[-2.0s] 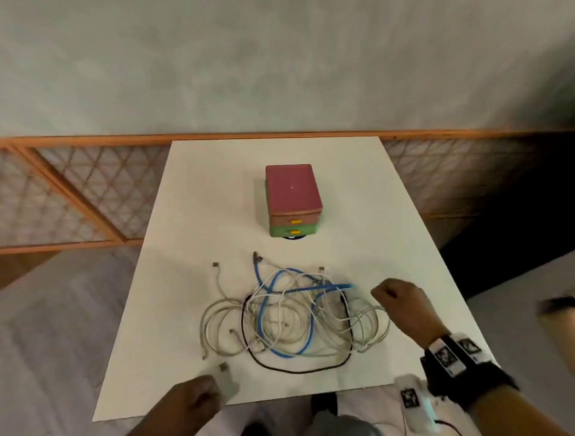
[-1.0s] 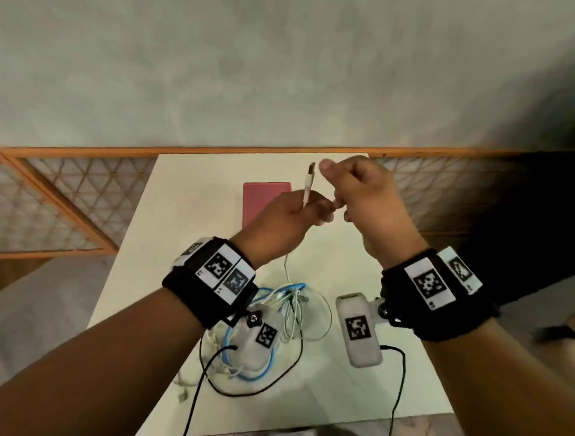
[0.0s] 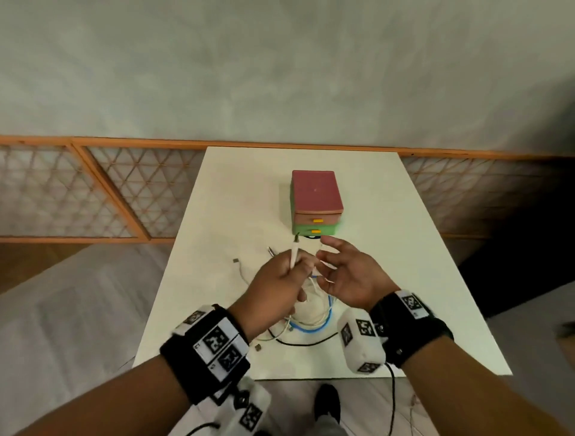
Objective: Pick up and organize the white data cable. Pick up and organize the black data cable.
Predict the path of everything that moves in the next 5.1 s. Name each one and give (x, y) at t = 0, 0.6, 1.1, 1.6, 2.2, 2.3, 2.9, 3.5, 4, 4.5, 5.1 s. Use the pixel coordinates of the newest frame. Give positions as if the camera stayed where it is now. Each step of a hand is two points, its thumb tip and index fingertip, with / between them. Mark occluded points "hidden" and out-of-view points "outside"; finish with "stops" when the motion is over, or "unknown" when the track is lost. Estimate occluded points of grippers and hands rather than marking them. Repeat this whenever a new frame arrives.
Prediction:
white data cable: (301, 265) (309, 304) (322, 300) (317, 335) (311, 364) (292, 374) (290, 333) (293, 304) (343, 296) (316, 320) (268, 347)
black data cable: (304, 344) (304, 344) (304, 344) (304, 344) (304, 344) (304, 344) (304, 344) (323, 323) (344, 255) (313, 261) (288, 326)
left hand: (307, 261)/(318, 268) (283, 341)/(283, 362) (313, 264)/(318, 274) (301, 364)/(297, 368) (320, 322)/(321, 334) (310, 349)/(310, 363) (300, 254)/(307, 282) (317, 222)/(323, 229) (361, 187)/(364, 197) (317, 219)/(329, 246) (325, 281)/(324, 284)
right hand: (327, 257)/(322, 243) (336, 246)/(335, 249) (330, 248)/(302, 260) (348, 254)/(342, 256) (314, 287)/(306, 291) (319, 298)/(314, 298) (343, 251)/(340, 251) (337, 246)/(338, 241) (356, 165)/(356, 163) (331, 230)/(316, 241) (316, 254)/(293, 258)

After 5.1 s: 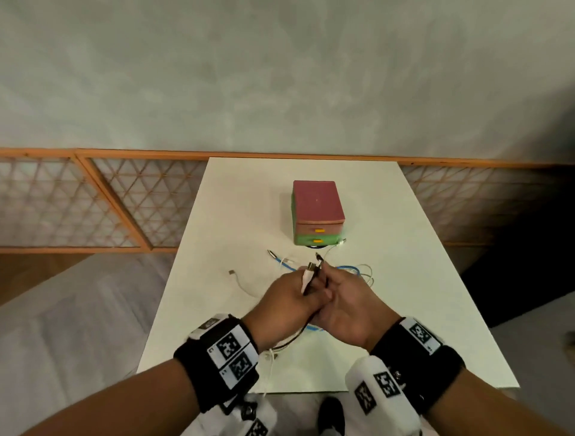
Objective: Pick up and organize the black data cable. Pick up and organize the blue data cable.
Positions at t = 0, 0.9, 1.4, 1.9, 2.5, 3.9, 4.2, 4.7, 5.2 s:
white data cable: (271, 360) (280, 352) (264, 345) (309, 282) (344, 319) (310, 307) (322, 337) (269, 350) (249, 301)
black data cable: (292, 338) (249, 263) (235, 305) (348, 194) (387, 157) (359, 224) (338, 278) (292, 350) (297, 410)
blue data cable: (313, 327) (313, 327) (293, 307) (351, 219) (364, 244) (334, 270) (328, 273) (307, 286) (315, 293)
left hand: (329, 292)/(327, 295) (276, 282)/(287, 291) (253, 271)/(267, 274) (332, 196)/(338, 207) (334, 184)/(354, 200) (298, 167)/(327, 174) (296, 178)/(303, 200) (269, 238)/(277, 259) (264, 305)/(249, 332)
right hand: (319, 264)/(296, 269) (277, 253)/(282, 256) (268, 252)/(273, 253) (332, 169)/(341, 168) (345, 215)/(325, 230) (325, 248)/(323, 253) (339, 236)/(344, 237) (323, 259)/(321, 261) (335, 225)/(332, 228)

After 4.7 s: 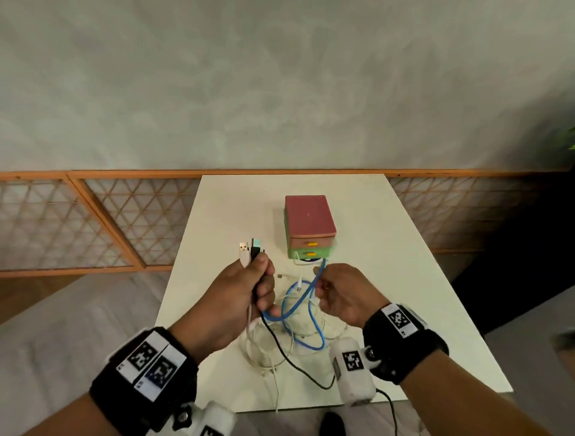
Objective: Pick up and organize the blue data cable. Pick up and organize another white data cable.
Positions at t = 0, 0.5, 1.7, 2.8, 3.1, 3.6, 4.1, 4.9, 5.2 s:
white data cable: (268, 364) (247, 317) (252, 419) (272, 393) (303, 307) (261, 415) (269, 281) (309, 239) (287, 234)
black data cable: (287, 360) (289, 416) outside (301, 291) (274, 389) (289, 353) (272, 346) (303, 330) (302, 311)
blue data cable: (301, 301) (310, 307) (291, 347) (314, 365) (321, 361) (243, 388) (273, 286) (327, 291) (317, 310)
white data cable: (232, 293) (232, 293) (232, 293) (232, 293) (232, 293) (232, 293) (310, 347) (327, 289) (324, 300)
left hand: (265, 255)/(273, 275) (262, 320)/(247, 348) (280, 392)/(268, 384) (330, 310)/(323, 297) (317, 318)/(309, 321) (307, 384)/(285, 371) (288, 284)/(295, 284) (325, 234)/(334, 240) (303, 233)/(312, 242)
right hand: (317, 272)/(315, 274) (328, 240)/(325, 243) (330, 252)/(326, 252) (316, 281)/(303, 284) (310, 287)/(304, 289) (326, 257)/(323, 260) (296, 273)/(290, 268) (325, 234)/(325, 235) (344, 257)/(330, 266)

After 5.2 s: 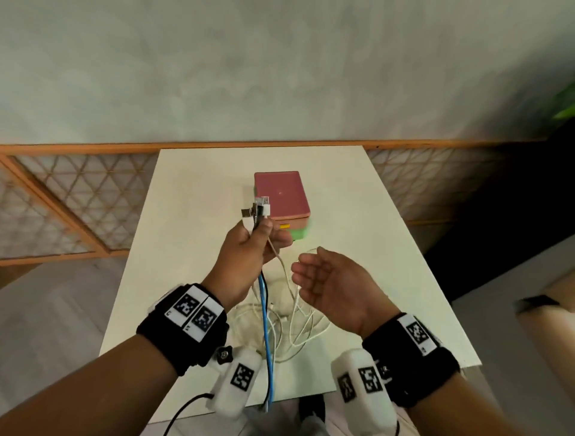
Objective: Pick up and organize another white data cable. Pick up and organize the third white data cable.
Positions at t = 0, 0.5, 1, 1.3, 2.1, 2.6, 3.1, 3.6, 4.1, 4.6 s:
white data cable: (249, 223) (212, 288) (227, 273) (254, 284) (257, 274) (232, 414) (212, 356) (211, 290) (235, 350) (251, 326)
black data cable: (268, 310) (221, 278) (202, 391) (237, 395) (237, 382) (246, 340) (218, 374) (217, 388) (245, 357) (258, 339)
blue data cable: (267, 342) (229, 389) (224, 391) (242, 385) (245, 381) (211, 425) (222, 369) (220, 387) (247, 348) (263, 335)
white data cable: (292, 297) (282, 300) (286, 315) (298, 321) (272, 344) (297, 316) (262, 372) (263, 365) (254, 367) (277, 351)
white data cable: hidden hidden hidden hidden hidden hidden (279, 293) (279, 293) (287, 292) (273, 304)
left hand: (266, 221)/(279, 230) (236, 285)/(223, 316) (259, 281)/(248, 297) (282, 301)/(282, 300) (282, 292)/(280, 285) (264, 374)/(247, 370) (237, 263)/(239, 280) (236, 285)/(239, 307) (249, 260)/(265, 272) (255, 235)/(273, 243)
right hand: (314, 248)/(298, 258) (308, 244)/(305, 243) (276, 265)/(260, 268) (281, 265)/(268, 264) (268, 277)/(256, 280) (317, 260)/(315, 259) (304, 410)/(296, 407) (298, 264)/(298, 244) (287, 263)/(280, 269) (277, 307)/(278, 316)

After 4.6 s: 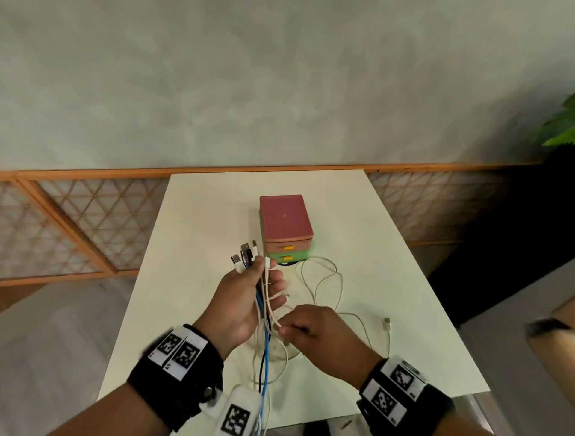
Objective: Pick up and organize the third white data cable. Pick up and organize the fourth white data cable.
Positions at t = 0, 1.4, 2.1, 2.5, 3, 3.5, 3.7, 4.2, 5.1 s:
white data cable: (255, 346) (210, 366) (250, 338) (238, 338) outside (239, 415) (241, 425) (248, 428) (260, 406)
black data cable: (262, 360) (220, 357) (227, 425) (230, 425) (264, 390) (239, 420) (242, 428) (253, 426) (248, 410)
blue data cable: (267, 355) outside (232, 427) (236, 428) outside (247, 415) (250, 430) outside (252, 410)
white data cable: (280, 369) (257, 435) (246, 425) (251, 427) outside (252, 393) (266, 415) (277, 429) (276, 404)
white data cable: (277, 324) (259, 352) (294, 330) (275, 340) (298, 345) (301, 411) (297, 429) (302, 420) (262, 418)
white data cable: (332, 292) (332, 292) (332, 292) (332, 292) (332, 292) (332, 292) (332, 292) (332, 292) (327, 307)
left hand: (260, 257)/(277, 264) (240, 373)/(204, 403) (282, 346)/(268, 351) (272, 339)/(268, 345) outside/(260, 427) (290, 317)/(288, 314) (298, 351)/(290, 346) (284, 366)/(278, 364) (291, 327)/(288, 344)
right hand: (281, 327)/(282, 336) (297, 267)/(299, 270) (292, 280)/(286, 286) (264, 288)/(259, 290) (313, 260)/(305, 269) (281, 299)/(266, 293) (298, 289)/(283, 289) (288, 307)/(267, 310) (370, 326)/(374, 323)

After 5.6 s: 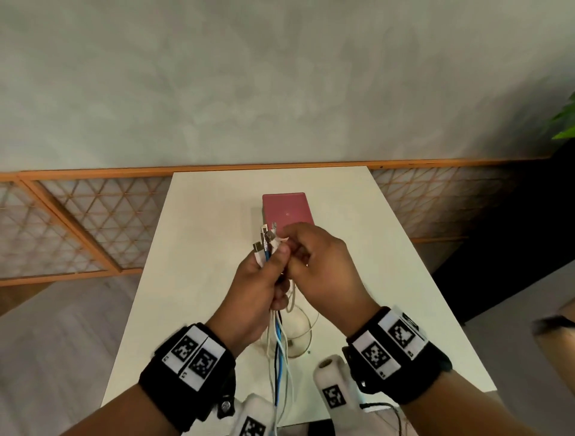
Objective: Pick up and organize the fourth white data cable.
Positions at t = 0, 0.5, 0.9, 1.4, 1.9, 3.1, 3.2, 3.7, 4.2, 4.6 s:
white data cable: (270, 351) (267, 344) (278, 392) (235, 406) (198, 423) (235, 398) (252, 401) (249, 406) outside outside
black data cable: (276, 369) (277, 372) (264, 403) (242, 426) outside (242, 426) (258, 425) (250, 434) outside (266, 357)
blue data cable: (280, 364) (285, 372) (279, 408) (252, 431) outside (254, 428) (266, 425) (261, 432) outside outside
white data cable: (286, 369) (289, 377) (285, 403) (261, 430) outside (267, 420) (275, 420) (274, 423) outside outside
white data cable: (284, 387) (289, 396) (284, 418) outside outside outside outside outside outside outside
white data cable: (293, 301) (296, 283) (294, 295) (285, 316) (286, 331) (316, 351) (318, 353) (272, 419) (236, 396) outside
left hand: (285, 246)/(293, 256) (279, 239)/(281, 261) (280, 273)/(270, 317) (261, 305)/(242, 346) (249, 336)/(231, 347) (266, 302)/(240, 318) (273, 289)/(253, 306) (293, 311)/(282, 327) outside (281, 385)/(271, 405)
right hand: (293, 255)/(277, 236) (323, 277)/(313, 288) (295, 267)/(289, 277) (252, 289)/(241, 316) (303, 266)/(294, 267) (342, 275)/(316, 291) (322, 286)/(299, 304) (283, 328)/(278, 345) (347, 276)/(342, 288) (287, 345)/(280, 334)

